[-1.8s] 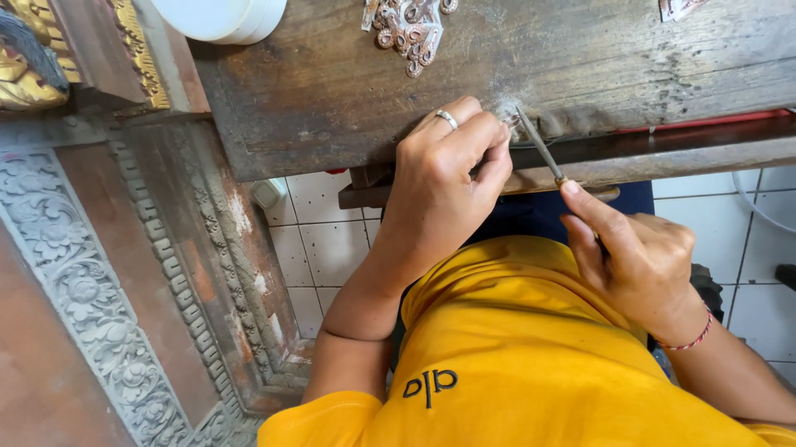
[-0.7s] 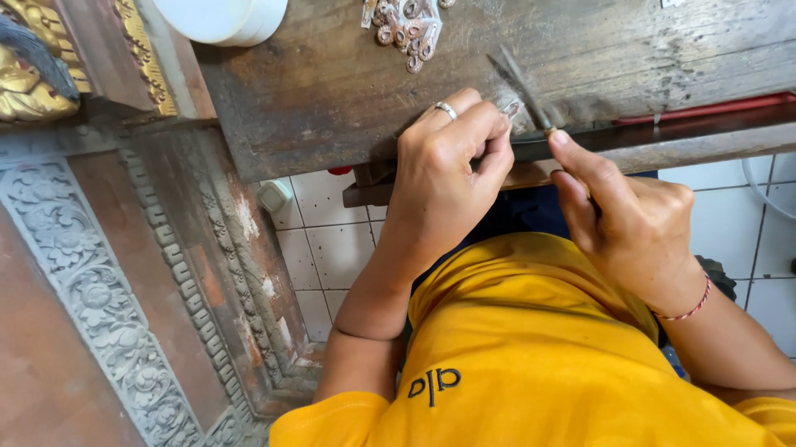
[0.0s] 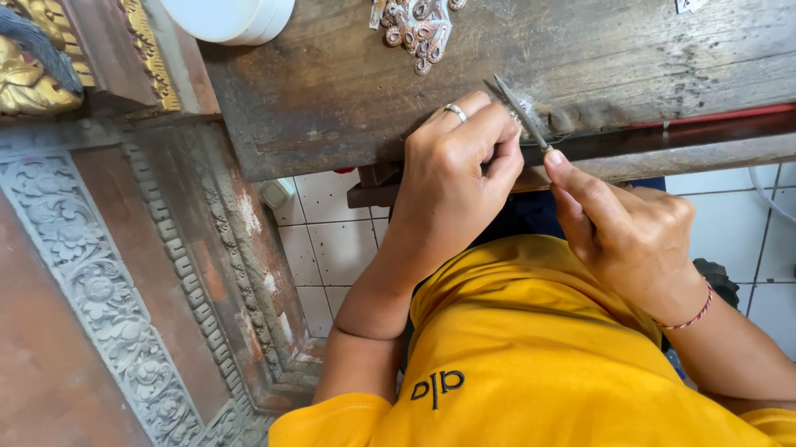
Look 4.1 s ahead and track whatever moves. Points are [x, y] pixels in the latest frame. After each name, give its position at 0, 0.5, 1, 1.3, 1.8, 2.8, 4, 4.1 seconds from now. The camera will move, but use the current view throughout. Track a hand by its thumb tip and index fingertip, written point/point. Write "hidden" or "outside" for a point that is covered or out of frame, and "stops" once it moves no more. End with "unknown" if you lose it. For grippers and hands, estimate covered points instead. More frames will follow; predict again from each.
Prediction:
needle file with wooden handle: [546, 149] [552, 141] [568, 183] [552, 144] [560, 180] [565, 182] [717, 56] [784, 8]
small ornate metal piece: [514, 115] [518, 114] [522, 111] [520, 112] [527, 110] [518, 106] [506, 27] outside
left hand: [491, 132]/[490, 162] [494, 131]/[487, 162] [488, 130]/[487, 163] [493, 132]/[488, 159] [495, 128]/[494, 158] [494, 124]/[484, 160] [484, 43]/[490, 52] [483, 16]/[509, 20]
right hand: [570, 181]/[554, 161] [576, 184]/[561, 154] [591, 227]/[577, 197] [573, 192]/[562, 156] [576, 210]/[569, 188] [581, 232]/[571, 190] [706, 135]/[755, 66] [754, 98]/outside

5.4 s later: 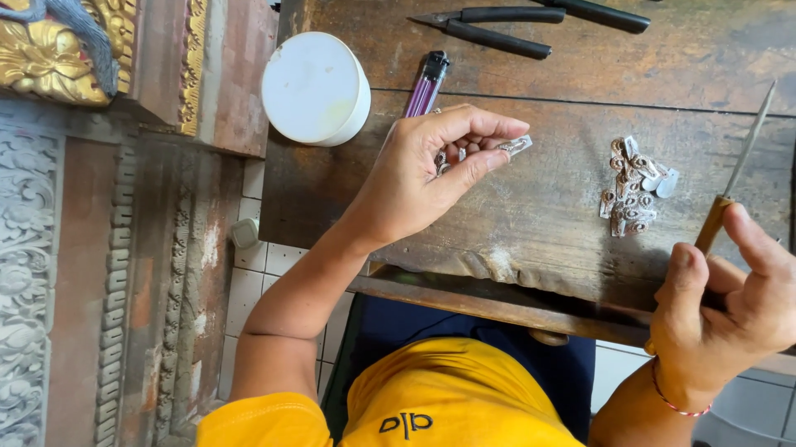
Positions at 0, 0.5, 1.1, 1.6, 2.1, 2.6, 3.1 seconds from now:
needle file with wooden handle: [724, 199] [733, 196] [751, 192] [778, 374] [592, 343] [571, 392] [651, 313]
wooden drawer: [578, 323] [578, 323] [578, 323] [578, 323] [597, 324] [582, 376] [563, 383]
left hand: [503, 156]/[524, 131] [409, 134]/[410, 103] [405, 150]/[395, 130] [416, 155]/[378, 192] [439, 305]/[434, 290] [429, 352]/[410, 331] [431, 362]/[405, 348]
right hand: [695, 245]/[737, 214] [704, 243]/[749, 209] [711, 233]/[676, 287] [719, 349]/[717, 327] [613, 340]/[610, 308] [590, 399]/[586, 370] [688, 350]/[691, 311]

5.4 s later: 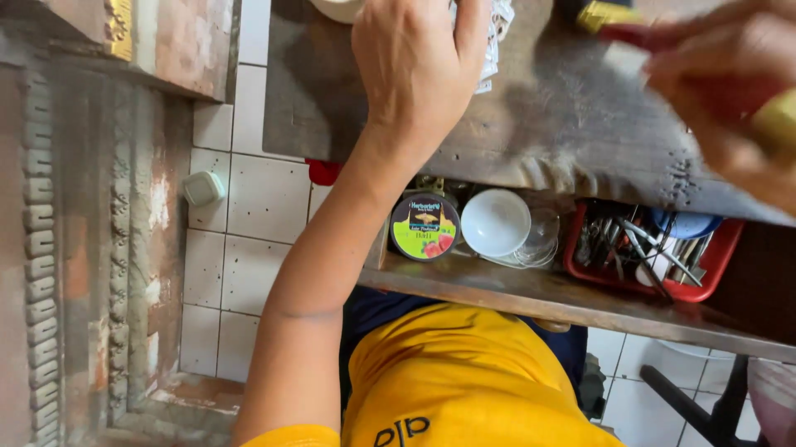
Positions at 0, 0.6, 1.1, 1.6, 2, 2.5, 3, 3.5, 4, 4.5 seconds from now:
red and yellow paintbrush: [665, 43] [707, 207] outside outside [759, 344] outside [793, 291] outside [696, 318] [707, 379]
small white bowl: [495, 223] [495, 223] [495, 223] [495, 223] [491, 221] [495, 232] [530, 219] [529, 226] [530, 228] [517, 225]
right hand: [658, 76]/[649, 72] [686, 225]/[656, 223] [768, 258]/[758, 245] unknown

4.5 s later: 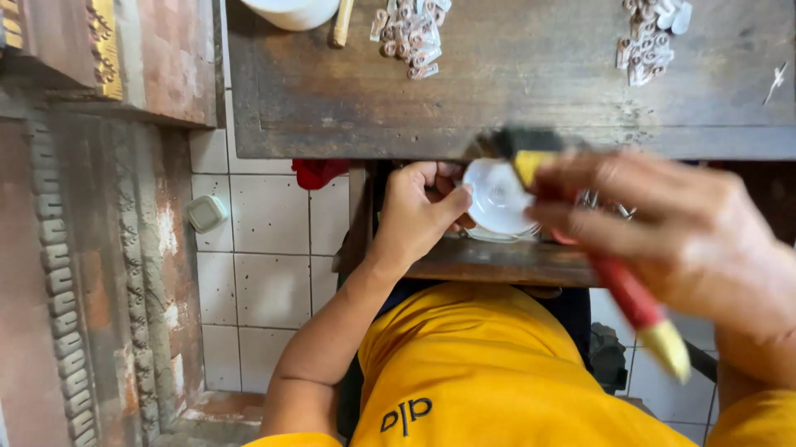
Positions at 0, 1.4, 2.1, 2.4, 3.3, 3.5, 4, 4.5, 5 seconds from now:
needle file with wooden handle: [343, 20] hidden hidden hidden outside outside [693, 224] [706, 268] [720, 226]
wooden drawer: [560, 269] [560, 269] [560, 269] [560, 269] [560, 269] [560, 269] [560, 269] [618, 261] [604, 215]
red and yellow paintbrush: [591, 242] [630, 211] [640, 194] [640, 194] [640, 194] [640, 194] [640, 194] [640, 194] hidden
left hand: [473, 193]/[474, 187] [463, 186]/[467, 181] [380, 375]/[361, 377] [380, 295]/[373, 296] outside outside [569, 248]/[561, 244] [414, 250]/[384, 201] [421, 179]/[374, 125]
right hand: [556, 221]/[531, 205] [664, 203]/[639, 185] unknown

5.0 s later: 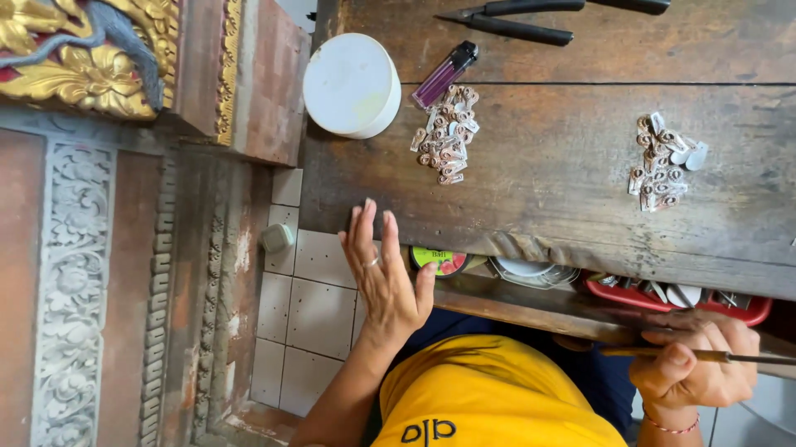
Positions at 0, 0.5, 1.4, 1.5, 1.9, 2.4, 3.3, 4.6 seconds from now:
needle file with wooden handle: [724, 356] [710, 364] [700, 351] [700, 349] [764, 343] [789, 318] [598, 279] [685, 359]
small ornate metal piece: hidden hidden hidden hidden [592, 153] [659, 165] [542, 308] [468, 275]
wooden drawer: [597, 323] [634, 343] [634, 343] [634, 343] [634, 343] [634, 343] [634, 343] [584, 308]
purple lighter: [444, 75] [472, 42] [492, 48] [492, 48] [492, 48] [492, 48] hidden hidden
left hand: [428, 263]/[392, 214] [503, 162]/[509, 89] [634, 110]/[655, 114] [636, 119]/[642, 116] [582, 152]/[596, 143] [647, 169]/[661, 163] [549, 319]/[546, 308] [468, 281]/[452, 279]
right hand: [690, 346]/[647, 341] [685, 355]/[642, 341] [681, 345]/[645, 337] [680, 344]/[643, 335] [721, 343]/[653, 327] [723, 325]/[661, 286] [562, 303]/[553, 302] [662, 362]/[648, 332]

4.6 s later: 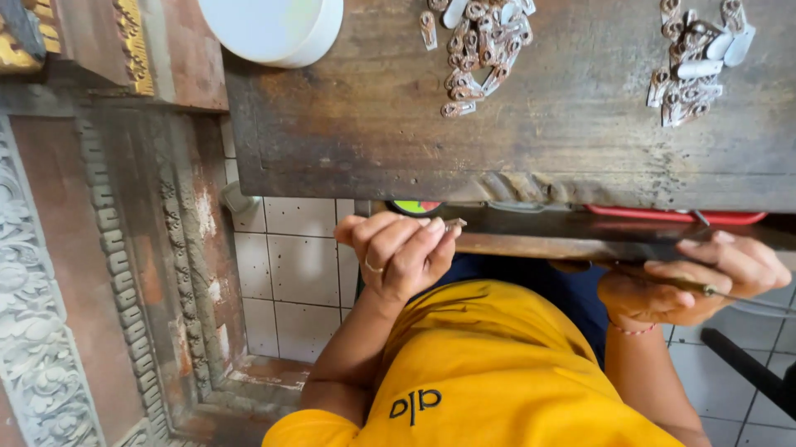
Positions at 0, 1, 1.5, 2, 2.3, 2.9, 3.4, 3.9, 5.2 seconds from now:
needle file with wooden handle: [706, 289] [541, 199] [545, 219] [541, 220] [529, 194] [546, 208] [554, 209] [526, 204] [526, 211]
small ornate metal piece: [454, 223] [514, 191] [526, 181] [530, 176] [530, 180] [527, 181] [527, 182] [532, 177] [528, 174]
wooden drawer: [591, 245] [598, 223] stops
left hand: [454, 230]/[436, 231] [517, 200]/[510, 183] [498, 188]/[501, 208] [497, 189]/[494, 214] [499, 186]/[492, 213] [500, 186]/[494, 212] [498, 188]/[496, 215] [499, 186]/[497, 213] [506, 191]/[505, 220]
right hand: [683, 297]/[660, 262] [555, 244]/[550, 211] [554, 260]/[552, 229] [549, 256]/[545, 230] [542, 237]/[535, 208] [554, 254]/[554, 221] [561, 253]/[557, 223] [539, 242]/[530, 214] [544, 252]/[532, 224]

